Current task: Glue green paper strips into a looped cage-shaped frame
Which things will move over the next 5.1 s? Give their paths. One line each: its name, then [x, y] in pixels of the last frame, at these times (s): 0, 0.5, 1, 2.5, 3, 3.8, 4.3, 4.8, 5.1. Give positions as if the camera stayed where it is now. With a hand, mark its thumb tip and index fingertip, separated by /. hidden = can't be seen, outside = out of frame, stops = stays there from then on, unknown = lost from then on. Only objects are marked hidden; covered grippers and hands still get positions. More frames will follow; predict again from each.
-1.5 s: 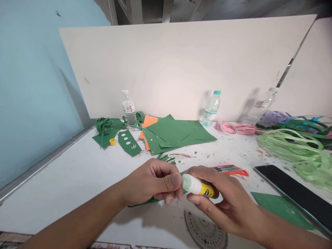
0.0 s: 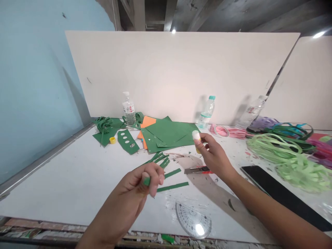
yellow and white glue stick: [198, 142] [192, 144] [193, 144] [177, 156] stops
green paper strip frame: [161, 170] [151, 174] [155, 171] [154, 170] [154, 172] [153, 175] [149, 173] stops
left hand: [159, 179]/[151, 201] [130, 180]/[136, 197] [136, 183]/[144, 198] [144, 184]/[151, 199] unknown
right hand: [194, 139]/[193, 139] [191, 143]/[194, 143] [191, 147]/[193, 147] [178, 161]/[174, 162] [172, 162]/[165, 158] [170, 176]/[175, 176] [164, 180]/[165, 175] [165, 183]/[166, 178] [164, 182]/[165, 179]

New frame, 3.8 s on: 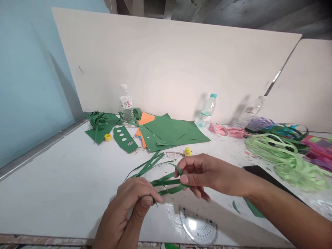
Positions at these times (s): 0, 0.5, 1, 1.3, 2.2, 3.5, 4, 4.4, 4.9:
left hand: [153, 191]/[159, 205] [160, 192]/[164, 199] [160, 191]/[164, 201] [160, 191]/[165, 203] [160, 193]/[163, 206] [157, 192]/[164, 194] unknown
right hand: [178, 180]/[181, 179] [172, 185]/[172, 178] [172, 188]/[172, 181] [171, 187]/[172, 183] [171, 192]/[171, 187] [171, 188]/[175, 190] [178, 170]/[178, 192] [178, 182]/[182, 186] [184, 166]/[184, 188]

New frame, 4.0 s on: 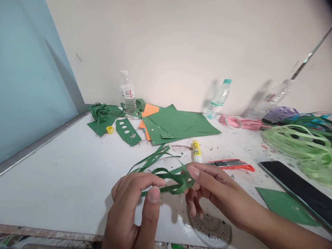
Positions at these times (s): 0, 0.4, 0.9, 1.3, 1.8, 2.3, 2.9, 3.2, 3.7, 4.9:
green paper strip frame: [162, 174] [162, 173] [164, 173] [166, 176] [167, 175] [167, 175] [170, 179] [171, 177] [171, 178] [156, 177]
right hand: [187, 167]/[187, 191] [187, 180]/[191, 184] [195, 162]/[194, 187] [192, 179]/[193, 198] [191, 180]/[192, 199] [192, 183]/[191, 194] [205, 182]/[200, 183] [208, 182]/[203, 183] [211, 183]/[205, 184] [191, 153]/[188, 153]

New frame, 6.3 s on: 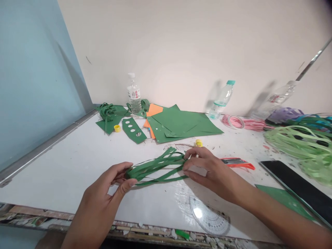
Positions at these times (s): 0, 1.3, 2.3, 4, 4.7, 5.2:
yellow and white glue stick: [199, 144] [199, 144] [198, 151] [193, 201] [187, 198] [187, 199]
left hand: [132, 174]/[129, 167] [176, 202]/[185, 184] [170, 189]/[176, 196] [177, 201]/[173, 226] [177, 198]/[174, 217] [177, 200]/[173, 217]
right hand: [187, 171]/[185, 175] [189, 195]/[184, 196] [202, 154]/[190, 147] [198, 215]/[179, 208] [187, 208]/[182, 209] [187, 212]/[177, 210]

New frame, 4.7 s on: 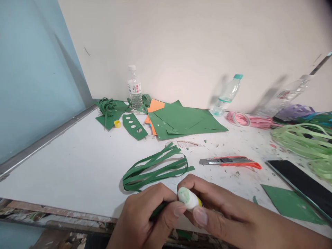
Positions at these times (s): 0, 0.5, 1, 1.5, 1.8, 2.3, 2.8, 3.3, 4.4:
yellow and white glue stick: [191, 200] [190, 200] [194, 206] [192, 206] [194, 214] [197, 224] [192, 208] [197, 216] [195, 221]
left hand: [180, 199]/[176, 219] [179, 202]/[175, 219] [179, 199]/[173, 218] [184, 204]/[173, 221] [183, 208]/[176, 226] [180, 210]/[176, 232] [186, 208]/[173, 225] [187, 206]/[173, 226] [191, 220]/[172, 244]
right hand: [190, 210]/[184, 211] [190, 215]/[179, 211] [193, 221]/[184, 220] [189, 220]/[189, 224] [196, 232]/[185, 227] [199, 240]/[187, 239] [190, 223]/[191, 229] [191, 233]/[190, 231] [191, 238]/[180, 224]

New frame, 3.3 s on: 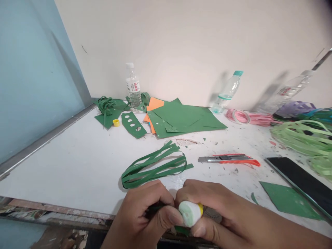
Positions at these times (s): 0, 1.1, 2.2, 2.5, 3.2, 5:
yellow and white glue stick: [193, 212] [191, 218] [191, 163] [197, 149] hidden hidden
green paper strip frame: [154, 167] [154, 167] [146, 169] [147, 171] [156, 173] [148, 176]
left hand: [184, 203]/[170, 223] [187, 217]/[168, 240] [118, 215]/outside [125, 224]/outside [179, 238]/outside [179, 219]/[190, 220]
right hand: [187, 229]/[187, 227] [187, 234]/[176, 220] [185, 169]/[179, 159] [190, 151]/[193, 150] [196, 151]/[185, 146] [184, 169]/[187, 168]

